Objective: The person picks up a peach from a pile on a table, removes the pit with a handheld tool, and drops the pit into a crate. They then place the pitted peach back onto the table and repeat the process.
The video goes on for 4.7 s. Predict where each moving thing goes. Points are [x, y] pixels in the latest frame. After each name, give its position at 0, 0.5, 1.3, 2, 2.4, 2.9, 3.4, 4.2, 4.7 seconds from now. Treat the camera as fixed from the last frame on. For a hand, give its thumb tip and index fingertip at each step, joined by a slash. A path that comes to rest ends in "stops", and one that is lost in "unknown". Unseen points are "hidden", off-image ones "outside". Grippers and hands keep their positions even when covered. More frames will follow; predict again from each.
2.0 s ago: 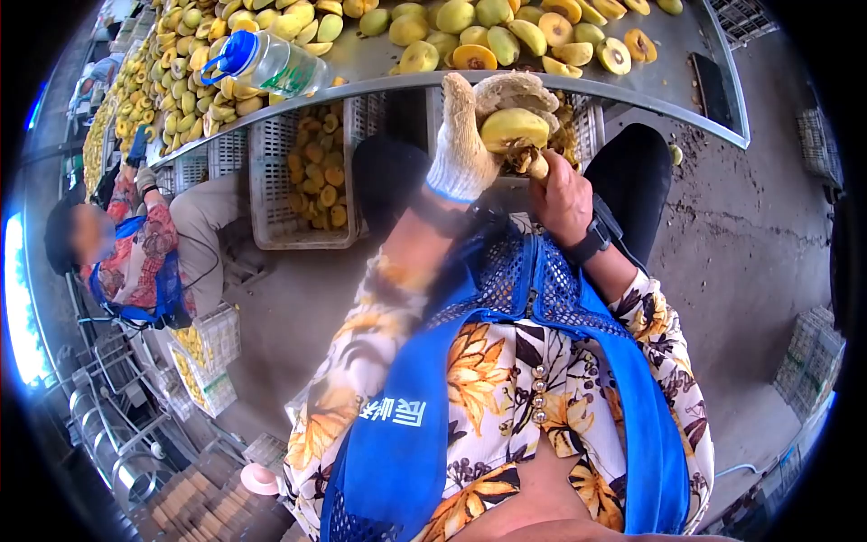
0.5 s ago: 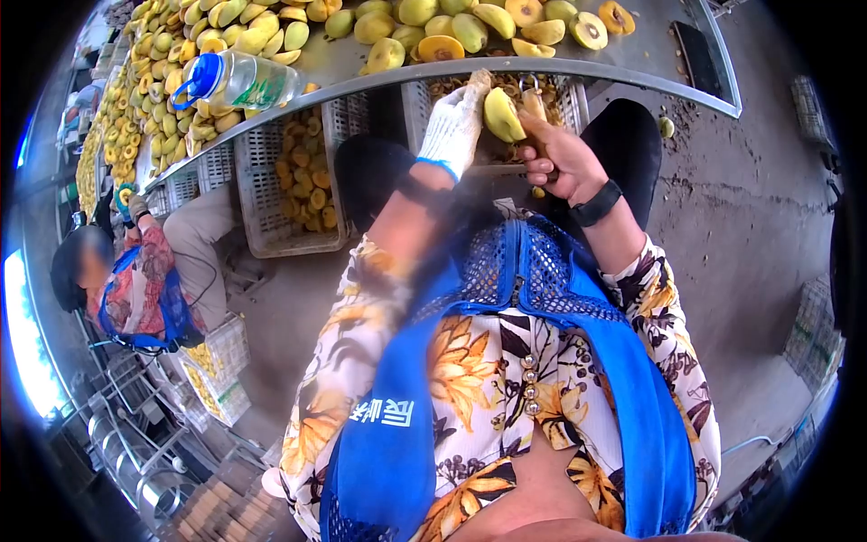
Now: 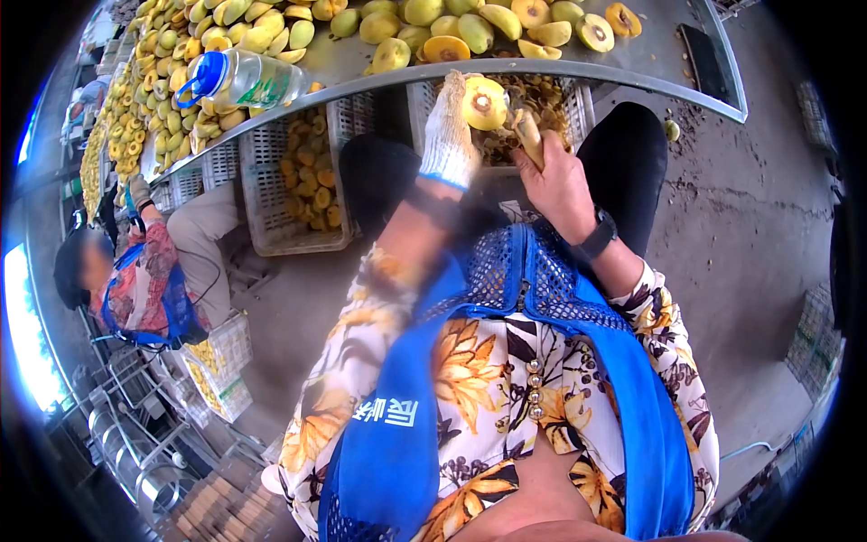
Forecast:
wooden-handled pitting tool: [528, 135] [524, 141] [505, 159] [529, 137] [502, 146] [497, 147] [487, 147] [537, 128] [513, 139]
yellow-green peach half: [484, 103] [512, 111] [499, 124] [456, 114] [467, 103] [474, 109] [459, 118] [413, 112] [264, 184]
left hand: [453, 80]/[473, 78] [499, 96]/[505, 82] [486, 86]/[499, 95] [429, 60]/[499, 73] [476, 68]/[490, 71] [476, 74]/[491, 83] [470, 70]/[485, 77] [374, 76]/[435, 70] [376, 127]/[351, 105]
right hand: [521, 152]/[540, 146] [519, 169]/[532, 163] [508, 179]/[511, 172] [536, 174]/[521, 163] [491, 173]/[500, 159] [489, 176]/[483, 171] [479, 186]/[476, 178] [520, 148]/[530, 143] [516, 156]/[524, 146]

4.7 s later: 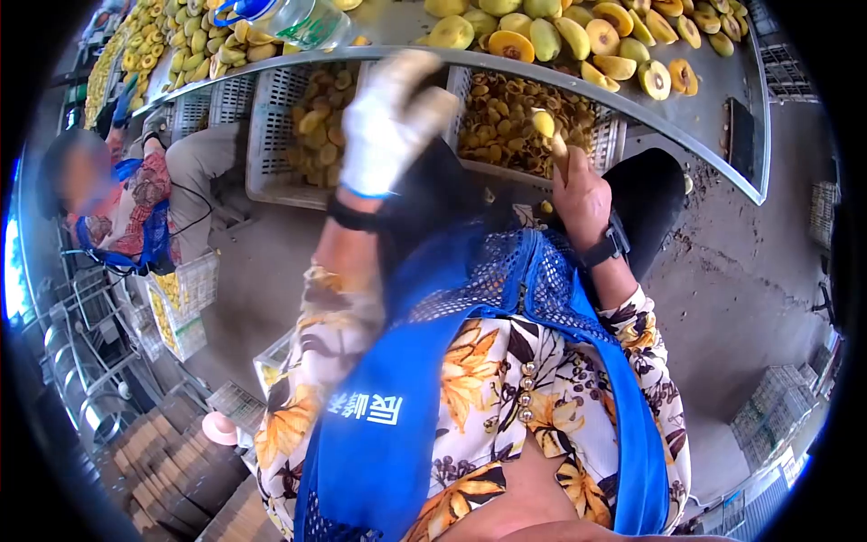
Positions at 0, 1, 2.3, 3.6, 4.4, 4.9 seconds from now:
wooden-handled pitting tool: [559, 152] [561, 152] [551, 133] [537, 125] [547, 136] [538, 125]
yellow-green peach half: [451, 34] [452, 27] [533, 105] [512, 102] [531, 102] [522, 104]
left hand: [450, 101]/[429, 70] [471, 21]/outside [513, 83]/[524, 78] [516, 63]/[530, 73] [532, 74]/[536, 69] [516, 72]/[524, 70]
right hand: [557, 167]/[567, 161] [552, 169]/[563, 148] [544, 152]/[560, 146] [534, 173]/[548, 134] [542, 163]/[555, 155] [544, 153]/[554, 142]

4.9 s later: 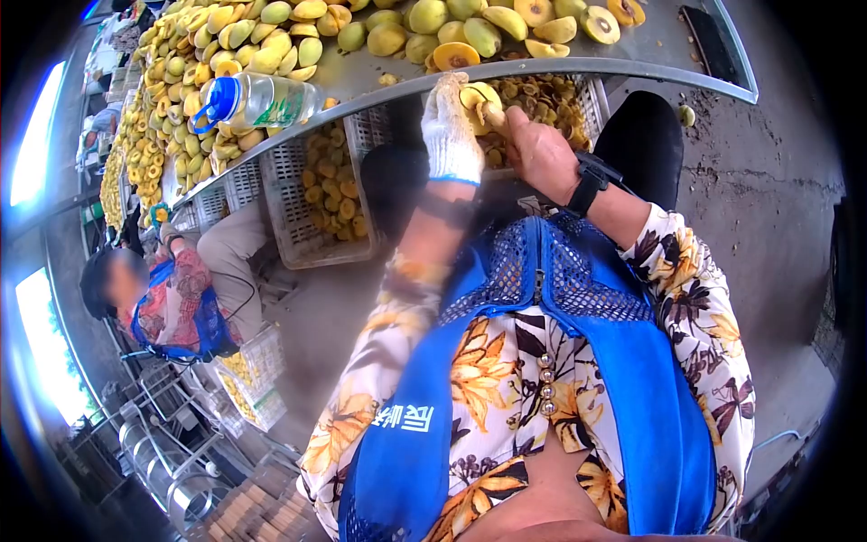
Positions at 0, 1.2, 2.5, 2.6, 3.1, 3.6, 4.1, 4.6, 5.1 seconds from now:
wooden-handled pitting tool: [496, 119] [502, 133] [506, 146] [499, 146] [495, 145] [500, 151] [487, 156] stops
yellow-green peach half: [478, 106] [487, 112] [489, 113] [493, 111] [474, 115] [481, 117] [458, 115] [477, 125] [469, 132]
left hand: [450, 81]/[459, 76] [468, 85]/[476, 79] [475, 85]/[482, 85] [482, 82]/[482, 82] [458, 89]/[463, 83] [453, 84]/[471, 88] [466, 103]/[471, 97] [455, 93]/[474, 101] [445, 99]/[464, 102]
right hand: [513, 144]/[517, 129] [512, 168]/[516, 150] [502, 167]/[507, 152] [489, 174]/[496, 167] [485, 167]/[497, 155] [497, 169]/[505, 152] [482, 183]/[486, 185] [492, 183]/[499, 170] [495, 182]/[497, 177]

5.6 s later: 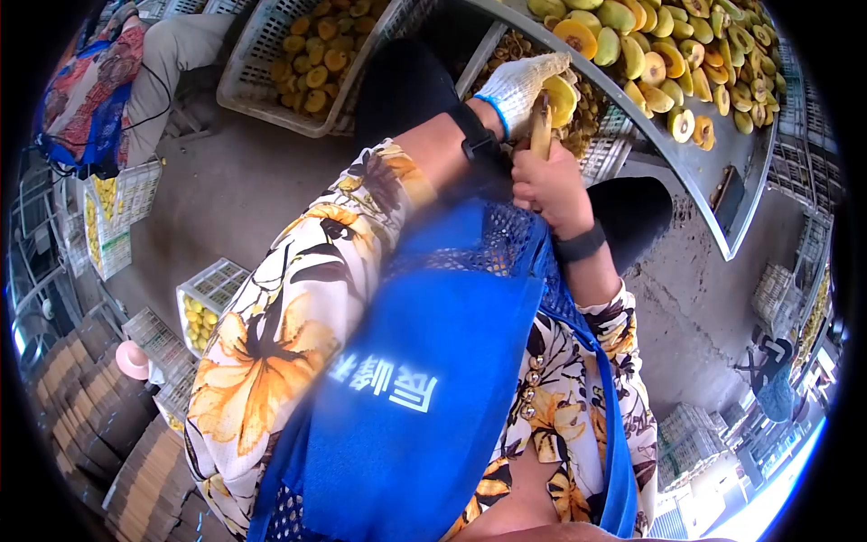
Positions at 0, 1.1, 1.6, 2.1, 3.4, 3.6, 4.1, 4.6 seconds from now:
wooden-handled pitting tool: [540, 133] [585, 146] [582, 151] [563, 141] [660, 124] [616, 119] [584, 142] [562, 139]
yellow-green peach half: [557, 102] [532, 74] [458, 38] hidden hidden hidden hidden hidden
orange-fleshed peach half: [574, 39] [574, 39] [574, 39] [574, 39] [614, 96] [570, 77] [577, 97] [566, 104]
left hand: [564, 64]/[571, 72] [512, 14]/[549, 47] outside/[472, 12] [576, 148]/[592, 119] [636, 72]/[637, 69] [575, 32]/[598, 60] [609, 56]/[608, 94] [595, 74]/[593, 87]
right hand: [517, 153]/[519, 150] [566, 143]/[585, 140] [571, 158]/[586, 158] [561, 167]/[571, 162] [643, 114]/[622, 103] [597, 118]/[604, 120] [571, 157]/[587, 156] [544, 150]/[547, 145]

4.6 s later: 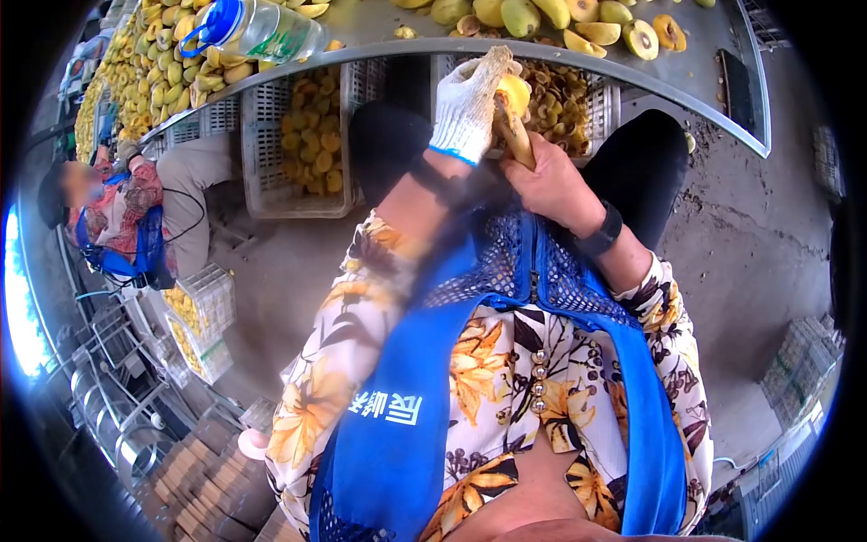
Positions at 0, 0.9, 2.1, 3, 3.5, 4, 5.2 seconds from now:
wooden-handled pitting tool: [516, 137] [523, 126] [549, 99] [541, 124] [527, 136] [521, 145] [552, 121]
yellow peach half: hidden outside [493, 78] [528, 85] [518, 91] [523, 102] [356, 90]
left hand: [503, 57]/[514, 69] outside [463, 59]/[478, 48] [506, 66]/[516, 55] [508, 58]/[521, 67] [514, 73]/[518, 74] [339, 73]/[332, 68]
right hand: [502, 158]/[507, 149] [517, 148]/[533, 133] [530, 110]/[551, 99] [531, 150]/[547, 141] [523, 159]/[535, 147] [507, 171]/[507, 160] [536, 137]/[547, 129]

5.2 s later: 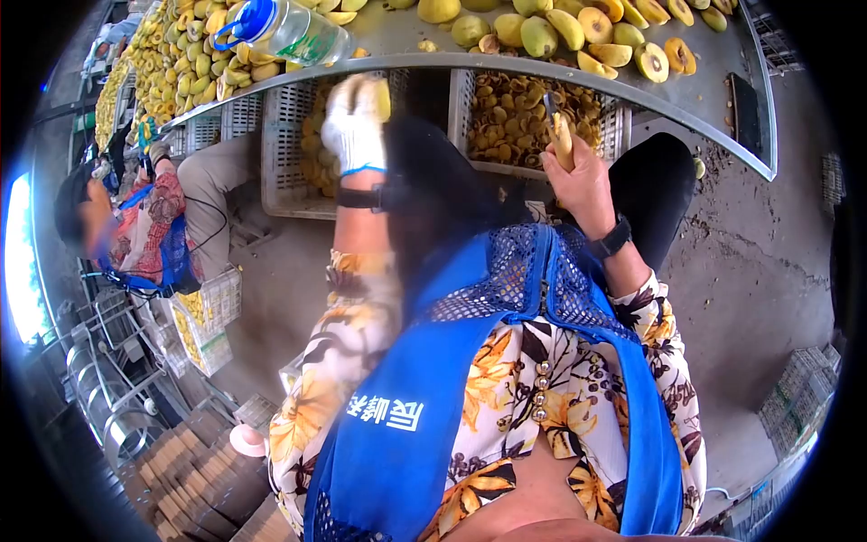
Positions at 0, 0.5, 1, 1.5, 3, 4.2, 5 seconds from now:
wooden-handled pitting tool: [561, 140] [568, 147] [528, 116] [541, 120] [532, 147] [527, 158] [538, 148]
yellow-green peach half: [509, 28] [520, 22] [483, 62] [522, 80] [503, 124] [505, 137] [531, 121]
left hand: [364, 81]/[357, 76] [536, 35]/[534, 15] [444, 34]/[479, 38] [506, 65]/[508, 48] [461, 77]/[510, 100] [502, 77]/[527, 115] [510, 90]/[528, 97]
right hand: [545, 154]/[556, 147] [550, 162]/[562, 150] [521, 139]/[538, 125] [532, 146]/[551, 143] [528, 166]/[546, 161] [536, 188]/[545, 173] [536, 175]/[547, 168]

